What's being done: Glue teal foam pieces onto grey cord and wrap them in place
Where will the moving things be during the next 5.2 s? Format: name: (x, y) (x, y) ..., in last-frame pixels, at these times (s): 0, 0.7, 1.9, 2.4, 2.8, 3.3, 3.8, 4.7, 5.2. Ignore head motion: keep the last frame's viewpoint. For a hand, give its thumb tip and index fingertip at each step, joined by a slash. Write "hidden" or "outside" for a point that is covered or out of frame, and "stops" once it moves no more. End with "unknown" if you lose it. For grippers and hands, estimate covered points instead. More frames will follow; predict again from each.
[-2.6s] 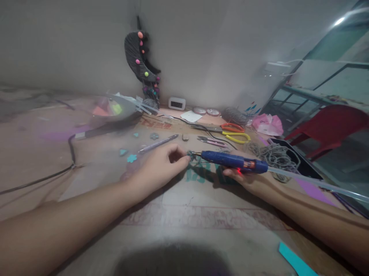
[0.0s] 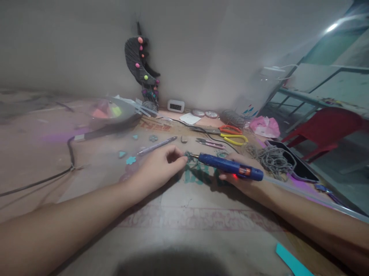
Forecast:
blue hot glue gun: (229, 166) (245, 108) (209, 112) stops
cord-wrapped teal foam piece: (189, 156) (189, 155) (189, 156) (189, 156) (188, 156) (189, 156) (189, 156) (189, 154) (201, 183)
pink thread snips: (210, 143) (210, 143) (210, 143) (210, 143) (210, 143) (206, 142) (218, 121) (251, 104) (227, 129)
left hand: (186, 158)/(182, 163) (188, 158)/(182, 164) (187, 158)/(182, 163) (186, 158)/(181, 163) (185, 158)/(180, 163) (186, 158)/(182, 163) (186, 159)/(182, 163) (187, 157)/(182, 163) (200, 182)/(194, 181)
right hand: (215, 172)/(222, 173) (231, 117)/(229, 122) unknown

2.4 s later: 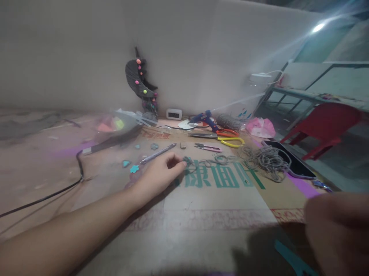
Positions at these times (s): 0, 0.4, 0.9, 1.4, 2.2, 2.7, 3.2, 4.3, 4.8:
cord-wrapped teal foam piece: (187, 161) (187, 161) (188, 161) (188, 161) (187, 159) (199, 186) (188, 162) (193, 165) (190, 163)
pink thread snips: (208, 148) (208, 148) (204, 146) (213, 126) (242, 108) (222, 133) hidden (210, 158) (212, 171)
left hand: (185, 163)/(181, 168) (184, 163)/(180, 169) (185, 163)/(182, 168) (185, 164)/(182, 168) (186, 163)/(182, 168) (198, 185)/(192, 185) (186, 163)/(182, 168) (188, 167)/(187, 171) (187, 165)/(185, 168)

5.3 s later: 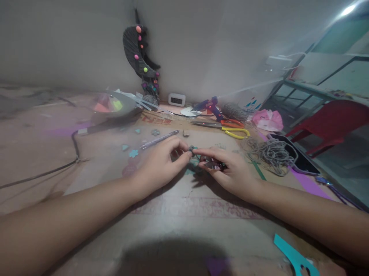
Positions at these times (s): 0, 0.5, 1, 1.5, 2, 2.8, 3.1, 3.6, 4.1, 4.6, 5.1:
pink thread snips: (214, 163) (216, 147) (216, 148) (216, 145) (216, 146) (217, 148) (215, 150) (214, 151) (218, 147) (214, 147) (213, 148)
left hand: (189, 152)/(188, 156) (191, 154)/(189, 158) (190, 151)/(188, 155) (189, 151)/(187, 153) (190, 151)/(188, 155) (192, 151)/(194, 152) (192, 154)/(191, 158) (190, 156)/(190, 160) (198, 155)/(193, 156) (192, 155)/(186, 159) (193, 154)/(189, 158)
right hand: (204, 165)/(191, 155) (201, 152)/(196, 151) (197, 158)/(203, 145) (198, 155)/(201, 148) (199, 149)/(205, 163) (198, 154)/(198, 157) (197, 155)/(196, 160) (197, 156)/(194, 159) (198, 152)/(198, 156) (197, 155)/(198, 152) (197, 157)/(200, 152)

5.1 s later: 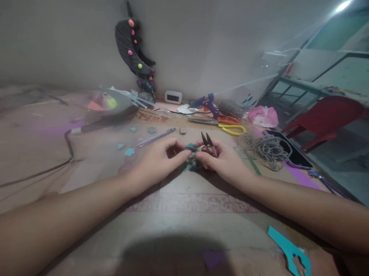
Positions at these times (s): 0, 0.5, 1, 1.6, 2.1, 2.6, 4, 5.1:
pink thread snips: (209, 145) (208, 151) (225, 138) (200, 136) stops
grey cord: (270, 149) (270, 149) (270, 150) (278, 146) (278, 146) (278, 146) (269, 149) (270, 149)
right hand: (193, 154)/(196, 149) (192, 157)/(195, 164) (208, 140)/(207, 137) (213, 136)/(203, 132) unknown

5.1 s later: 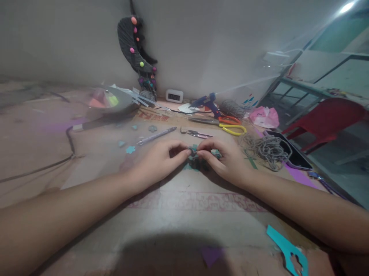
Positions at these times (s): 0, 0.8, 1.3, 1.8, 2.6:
left hand: (191, 151)/(193, 156) (191, 150)/(192, 150) (189, 147)/(190, 153) (190, 149)/(190, 151) (190, 147)/(185, 153)
right hand: (198, 152)/(198, 153) (196, 149)/(195, 152) (195, 151)/(194, 154) (197, 148)/(196, 152) (218, 114)/(219, 107)

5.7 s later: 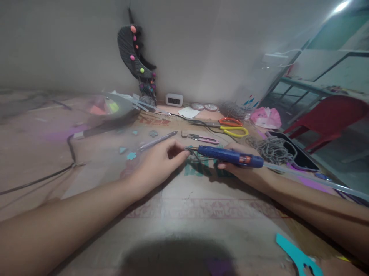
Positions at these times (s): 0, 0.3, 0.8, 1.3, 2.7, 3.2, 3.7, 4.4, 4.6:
blue hot glue gun: (228, 156) (228, 155) (229, 155) (229, 155) hidden hidden (232, 150) (208, 99) (205, 104)

